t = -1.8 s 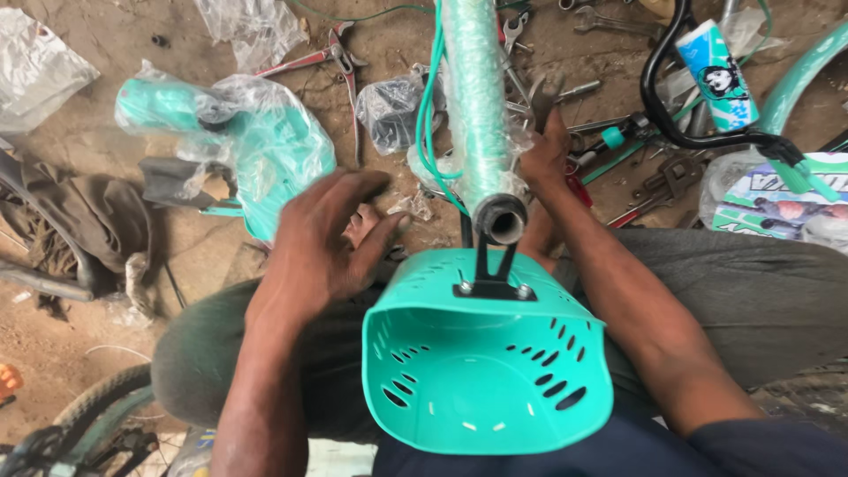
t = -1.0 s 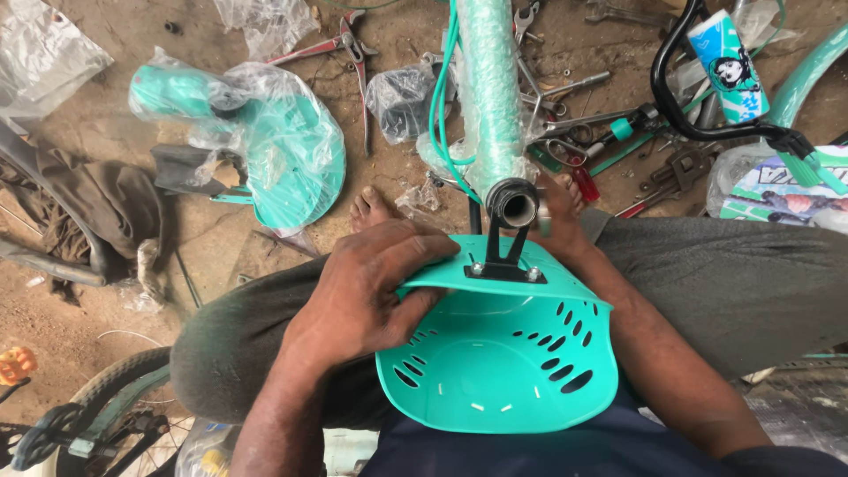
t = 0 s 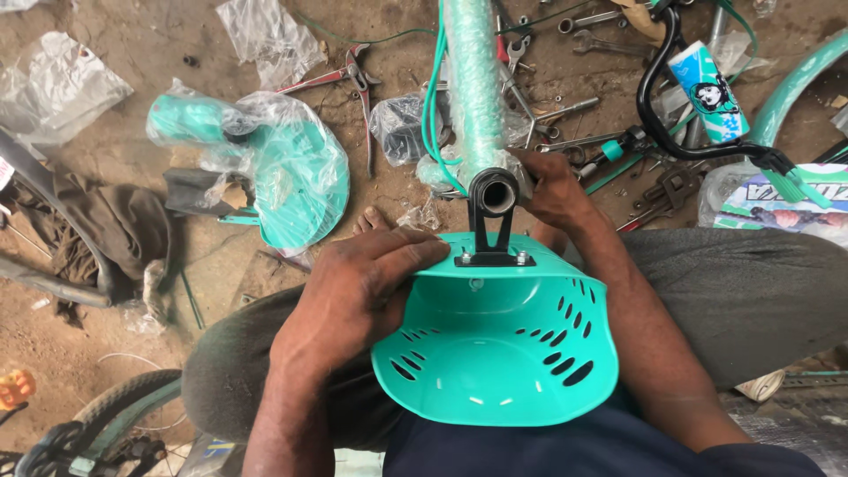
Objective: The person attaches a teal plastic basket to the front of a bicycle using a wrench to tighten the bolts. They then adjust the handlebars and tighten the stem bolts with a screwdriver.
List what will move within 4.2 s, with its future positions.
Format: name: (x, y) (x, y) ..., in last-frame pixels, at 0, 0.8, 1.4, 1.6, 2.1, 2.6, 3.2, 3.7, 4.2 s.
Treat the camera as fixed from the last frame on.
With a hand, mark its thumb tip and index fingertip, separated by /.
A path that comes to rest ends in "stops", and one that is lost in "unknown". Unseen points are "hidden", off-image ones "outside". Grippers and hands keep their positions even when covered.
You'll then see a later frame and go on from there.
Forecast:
teal plastic basket: (496, 331) (529, 333) (516, 314) (513, 297) (513, 306) (524, 314) (529, 314) (535, 312) (533, 308)
large open-ended steel wrench: (522, 172) (519, 150) (805, 64) outside (760, 168) (606, 77) (627, 154) (589, 64) (544, 49)
left hand: (415, 292)/(440, 246) (506, 283)/(483, 248) (509, 255)/(485, 231) (508, 237)/(476, 216) (509, 248)/(475, 233) (511, 251)/(487, 235) (514, 247)/(489, 237) (525, 256)/(491, 238) (525, 247)/(485, 233)
right hand: (503, 192)/(501, 153) (504, 187)/(508, 151) (716, 110)/(705, 102) outside (667, 192)/(658, 116) (545, 126)/(533, 89) (569, 168)/(571, 153) (520, 117)/(525, 76) (522, 106)/(531, 65)

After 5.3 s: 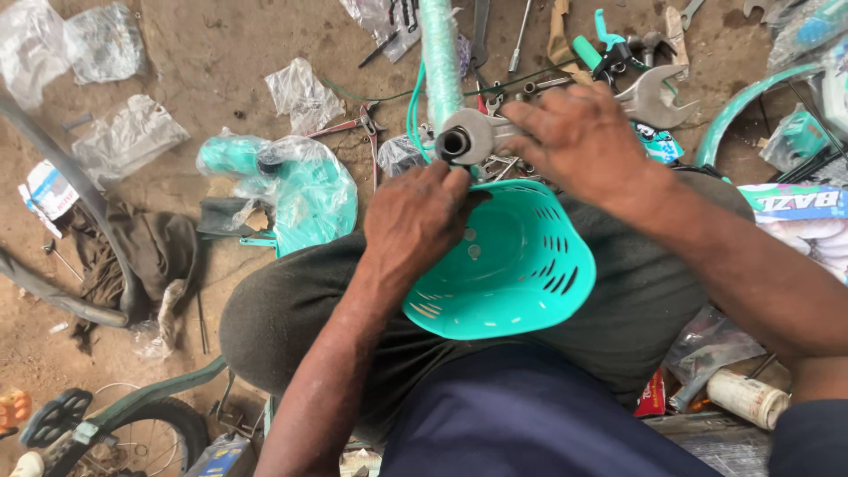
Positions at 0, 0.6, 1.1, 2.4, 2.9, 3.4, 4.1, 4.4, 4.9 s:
teal plastic basket: (501, 262) (494, 252) (494, 252) (494, 252) (494, 252) (494, 252) (474, 271) (482, 247) (483, 250)
large open-ended steel wrench: (567, 119) (561, 101) (550, 110) (562, 122) (564, 124) (558, 121) (511, 141) (576, 98) outside
left hand: (486, 196)/(457, 190) (444, 189)/(427, 153) (454, 194)/(438, 153) (460, 186)/(448, 160) (456, 173)/(444, 167) (451, 182)/(436, 164) (469, 196)/(461, 166) (484, 175)/(460, 158) (484, 173)/(463, 152)
right hand: (505, 139)/(506, 97) (518, 137)/(502, 106) (524, 151)/(503, 106) (519, 164)/(511, 113) (516, 167)/(510, 116) (514, 158)/(508, 110) (493, 142)/(496, 108) outside (741, 72)/(749, 24)

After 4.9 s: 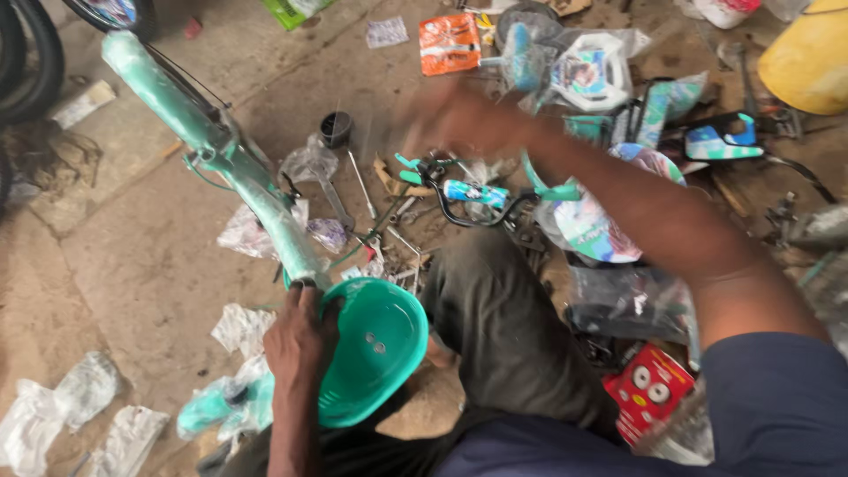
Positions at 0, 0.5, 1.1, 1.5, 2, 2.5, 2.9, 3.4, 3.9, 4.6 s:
teal plastic basket: (371, 348) (362, 343) (371, 339) (369, 341) (369, 334) (374, 337) (374, 334) (369, 328) (369, 325) (365, 322)
large open-ended steel wrench: (391, 130) (326, 216) (352, 235) (341, 233) (345, 231) (354, 238) (329, 227) (307, 220) (305, 221) (314, 230)
left hand: (340, 299)/(320, 295) (342, 304)/(322, 306) (343, 302)/(325, 305) (340, 298)/(321, 296) (334, 293)/(316, 288) (336, 298)/(317, 301) (341, 298)/(323, 303) (339, 300)/(320, 304) (336, 309)/(320, 303) (324, 306)/(315, 309)
right hand: (428, 155)/(414, 135) (313, 254)/(314, 248) (321, 265)/(337, 258) (319, 268)/(324, 262) (325, 265)/(328, 252) (324, 273)/(325, 259) (311, 264)/(314, 257) (302, 258)/(304, 247) (302, 261)/(300, 245) (324, 251)/(309, 221)

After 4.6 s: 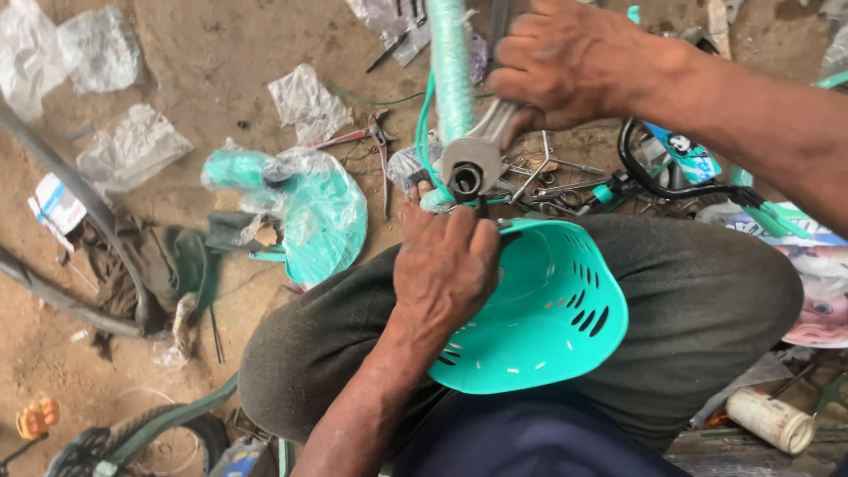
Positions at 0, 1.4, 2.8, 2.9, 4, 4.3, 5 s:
teal plastic basket: (533, 305) (516, 299) stops
large open-ended steel wrench: (517, 99) (559, 32) (569, 193) (568, 203) (560, 109) stops
left hand: (485, 238)/(478, 241) (443, 224)/(428, 187) (479, 191)/(463, 176) (474, 188)/(463, 172) (494, 198)/(464, 178) (493, 198)/(466, 176) (441, 198)/(428, 165)
right hand: (508, 140)/(520, 80) (551, 80)/(554, 38) (559, 205)/(541, 177) (561, 198)/(545, 164) (534, 158)/(518, 110) (533, 159)/(518, 112) (522, 154)/(520, 107)

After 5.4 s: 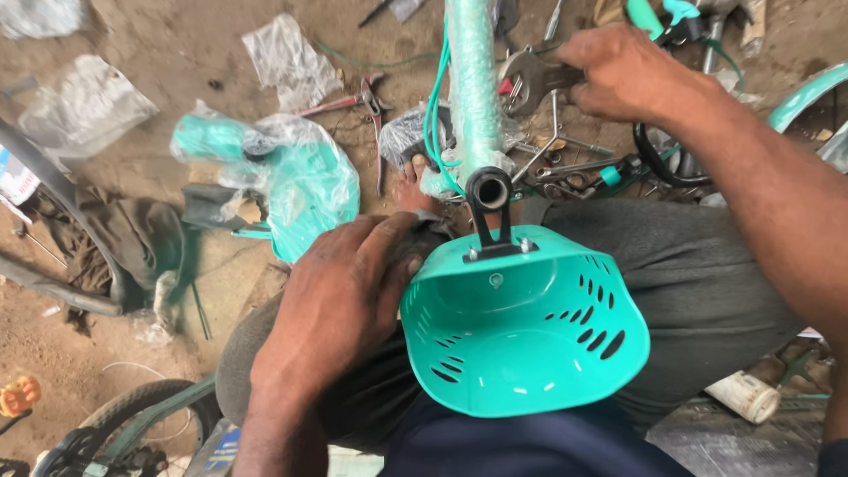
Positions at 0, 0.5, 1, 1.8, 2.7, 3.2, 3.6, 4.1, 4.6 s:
large open-ended steel wrench: (583, 69) (570, 84) (544, 146) (544, 146) hidden hidden hidden hidden hidden
black handlebar with teal grips and pad: (682, 126) (682, 126) (682, 126) (762, 108) outside (776, 264) (716, 286) (657, 238) (642, 268)
left hand: (407, 270)/(404, 222) (419, 259)/(395, 213) (544, 273)/(551, 238) (536, 257)/(518, 216) (521, 264)/(540, 233) (498, 203)/(509, 176) (496, 205)/(503, 170) (450, 170)/(460, 146) (451, 211)/(449, 168)
right hand: (577, 93)/(565, 73) (591, 100)/(597, 69) (723, 101)/(738, 59) (666, 137)/(691, 112) (696, 345)/(808, 441) (608, 264)/(600, 287) (615, 256)/(568, 288) (570, 253)/(541, 268) (565, 242)/(519, 246)

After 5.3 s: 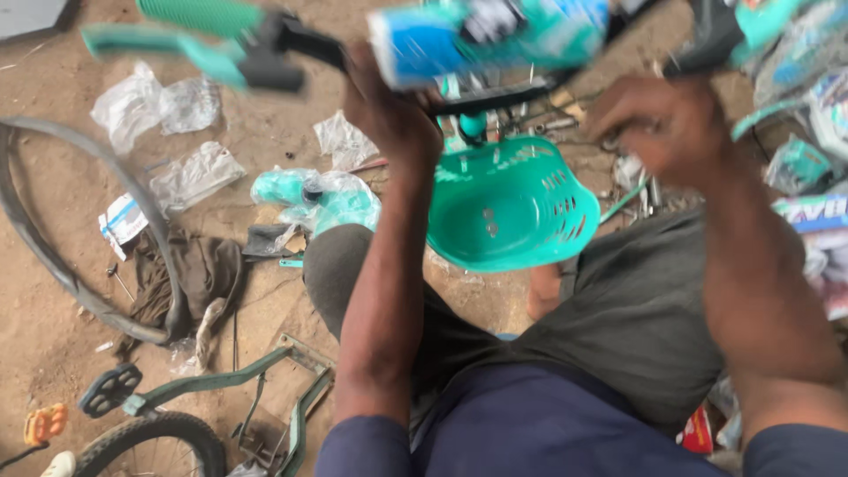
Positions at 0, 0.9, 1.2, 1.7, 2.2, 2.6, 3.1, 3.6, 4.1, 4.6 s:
black handlebar with teal grips and pad: (490, 42) (510, 60) (504, 73) (506, 81) (505, 67) (494, 72) (496, 80) (499, 87) (494, 77) (491, 79)
left hand: (346, 47)/(391, 55) (371, 64)/(404, 75) (370, 84)/(397, 86) (368, 88)/(396, 87) (364, 74)/(395, 82) (366, 76)/(398, 85) (368, 75)/(398, 83) (370, 88)/(398, 100) (368, 84)/(395, 90) (364, 92)/(392, 88)
right hand: (609, 132)/(584, 121) (432, 59)/(417, 61) (427, 65)/(406, 60) (431, 57)/(402, 59) (457, 93)/(442, 86) (425, 75)/(415, 71) (421, 75)/(414, 67) (477, 60)/(466, 45) (470, 74)/(453, 55) (467, 69)/(454, 52)

